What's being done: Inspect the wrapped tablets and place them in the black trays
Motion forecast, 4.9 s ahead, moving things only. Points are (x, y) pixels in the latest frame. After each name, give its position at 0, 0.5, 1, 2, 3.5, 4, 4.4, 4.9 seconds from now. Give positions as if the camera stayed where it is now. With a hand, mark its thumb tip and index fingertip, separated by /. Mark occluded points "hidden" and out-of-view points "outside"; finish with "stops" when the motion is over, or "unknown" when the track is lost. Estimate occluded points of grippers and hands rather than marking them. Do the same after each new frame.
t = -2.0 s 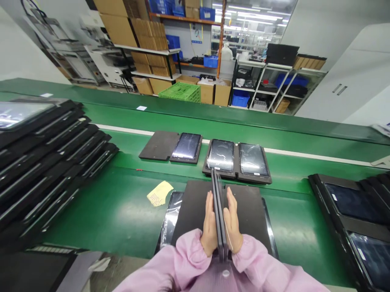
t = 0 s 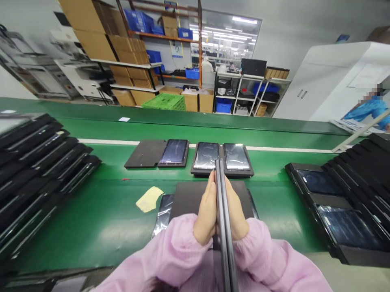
film-wrapped gray tablet: (227, 223) (218, 245) (252, 207) (214, 201) (235, 198) stops
film-wrapped gray tablet: (221, 223) (214, 244) (239, 211) hidden (202, 205) (221, 202) (226, 191) (195, 213)
right hand: (223, 182)/(218, 172) (224, 207)/(212, 220) unknown

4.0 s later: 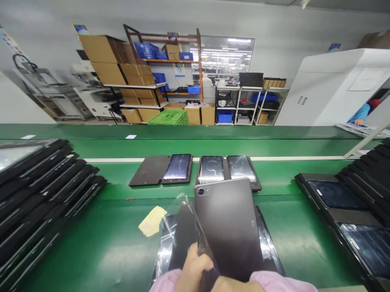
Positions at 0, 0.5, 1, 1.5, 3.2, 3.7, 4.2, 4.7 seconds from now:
film-wrapped gray tablet: (263, 242) (263, 242) (263, 242) (263, 242) (240, 167) (241, 163) stops
film-wrapped gray tablet: (229, 230) (233, 213) (201, 237) (199, 235) (211, 170) (213, 165) stops
black foam tray: (185, 231) (185, 231) (185, 231) (222, 234) (227, 169) stops
left hand: (208, 262)/(212, 245) (228, 259)/(230, 230) (189, 224)/(189, 222) (183, 225)/(178, 218) unknown
right hand: (199, 281)/outside (224, 235)/(229, 211) (239, 220)/(240, 212) (252, 228)/(258, 225) (250, 167)/(255, 169) (254, 170)/(255, 175) (253, 172)/(264, 172) (210, 212)/(208, 211)

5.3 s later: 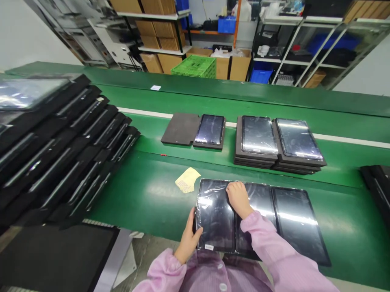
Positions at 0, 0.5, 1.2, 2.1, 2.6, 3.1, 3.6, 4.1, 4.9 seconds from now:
film-wrapped gray tablet: (216, 215) (215, 214) (214, 210) (214, 213) (216, 205) stops
film-wrapped gray tablet: (256, 207) (256, 207) (256, 207) (256, 207) (256, 215) (258, 208) (257, 215) (258, 217) (260, 213)
left hand: (200, 225)/(193, 208) (200, 225)/(190, 208) (201, 211)/(196, 201) (203, 197)/(198, 193) (244, 226)/(247, 213) (236, 223)/(235, 224) (232, 204)/(240, 190) (230, 209)/(237, 197) (285, 229)/(278, 219)
right hand: (229, 187)/(226, 189) (228, 181)/(226, 184) (230, 254)/(220, 248) (235, 250)/(228, 234) (264, 189)/(262, 190) (283, 239)/(273, 235) (262, 211)/(264, 214) (281, 231)/(272, 231) (335, 255)/(332, 261)

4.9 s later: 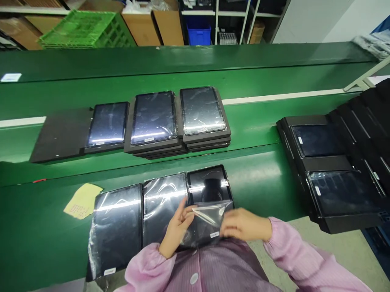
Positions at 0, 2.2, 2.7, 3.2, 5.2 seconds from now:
film-wrapped gray tablet: (117, 230) hidden hidden (105, 243) (119, 259)
film-wrapped gray tablet: (163, 211) (163, 211) (162, 196) (160, 181) (154, 221)
film-wrapped gray tablet: (210, 199) hidden hidden (114, 206) (113, 248)

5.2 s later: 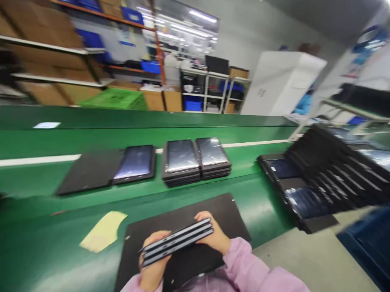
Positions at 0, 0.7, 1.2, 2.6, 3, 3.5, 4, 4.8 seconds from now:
film-wrapped gray tablet: (179, 247) (197, 236) (189, 244) (183, 235) (184, 235) (183, 230) (183, 229) (181, 226)
film-wrapped gray tablet: (178, 241) (203, 229) (197, 245) (194, 243) (194, 244) (193, 241) stops
film-wrapped gray tablet: (177, 235) (204, 226) (197, 240) (191, 231) (191, 231) (190, 226) (190, 225) (188, 221)
right hand: (191, 247)/(198, 222) (199, 240)/(204, 238) (190, 202)/(189, 194) (187, 208)/(183, 198) (188, 211)/(183, 197) (189, 216)/(182, 195) (186, 205)/(184, 198) (186, 211)/(183, 198)

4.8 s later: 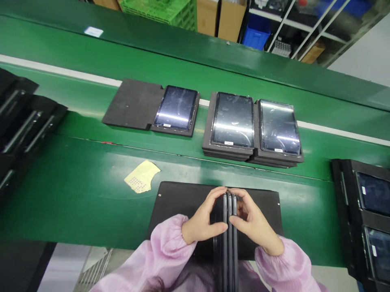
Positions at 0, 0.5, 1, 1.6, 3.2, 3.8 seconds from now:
film-wrapped gray tablet: (224, 242) (225, 254) (221, 253) outside outside hidden
film-wrapped gray tablet: (230, 242) (230, 254) (226, 253) outside outside hidden
film-wrapped gray tablet: (235, 242) (236, 254) (231, 254) outside outside hidden
left hand: (227, 228)/(226, 191) (227, 225)/(227, 188) (215, 248)/(217, 218) (247, 257)/(256, 260) (254, 283)/(254, 238) unknown
right hand: (231, 217)/(229, 193) (231, 220)/(231, 190) (242, 264)/(238, 230) (269, 242)/(256, 205) outside/(316, 256) unknown

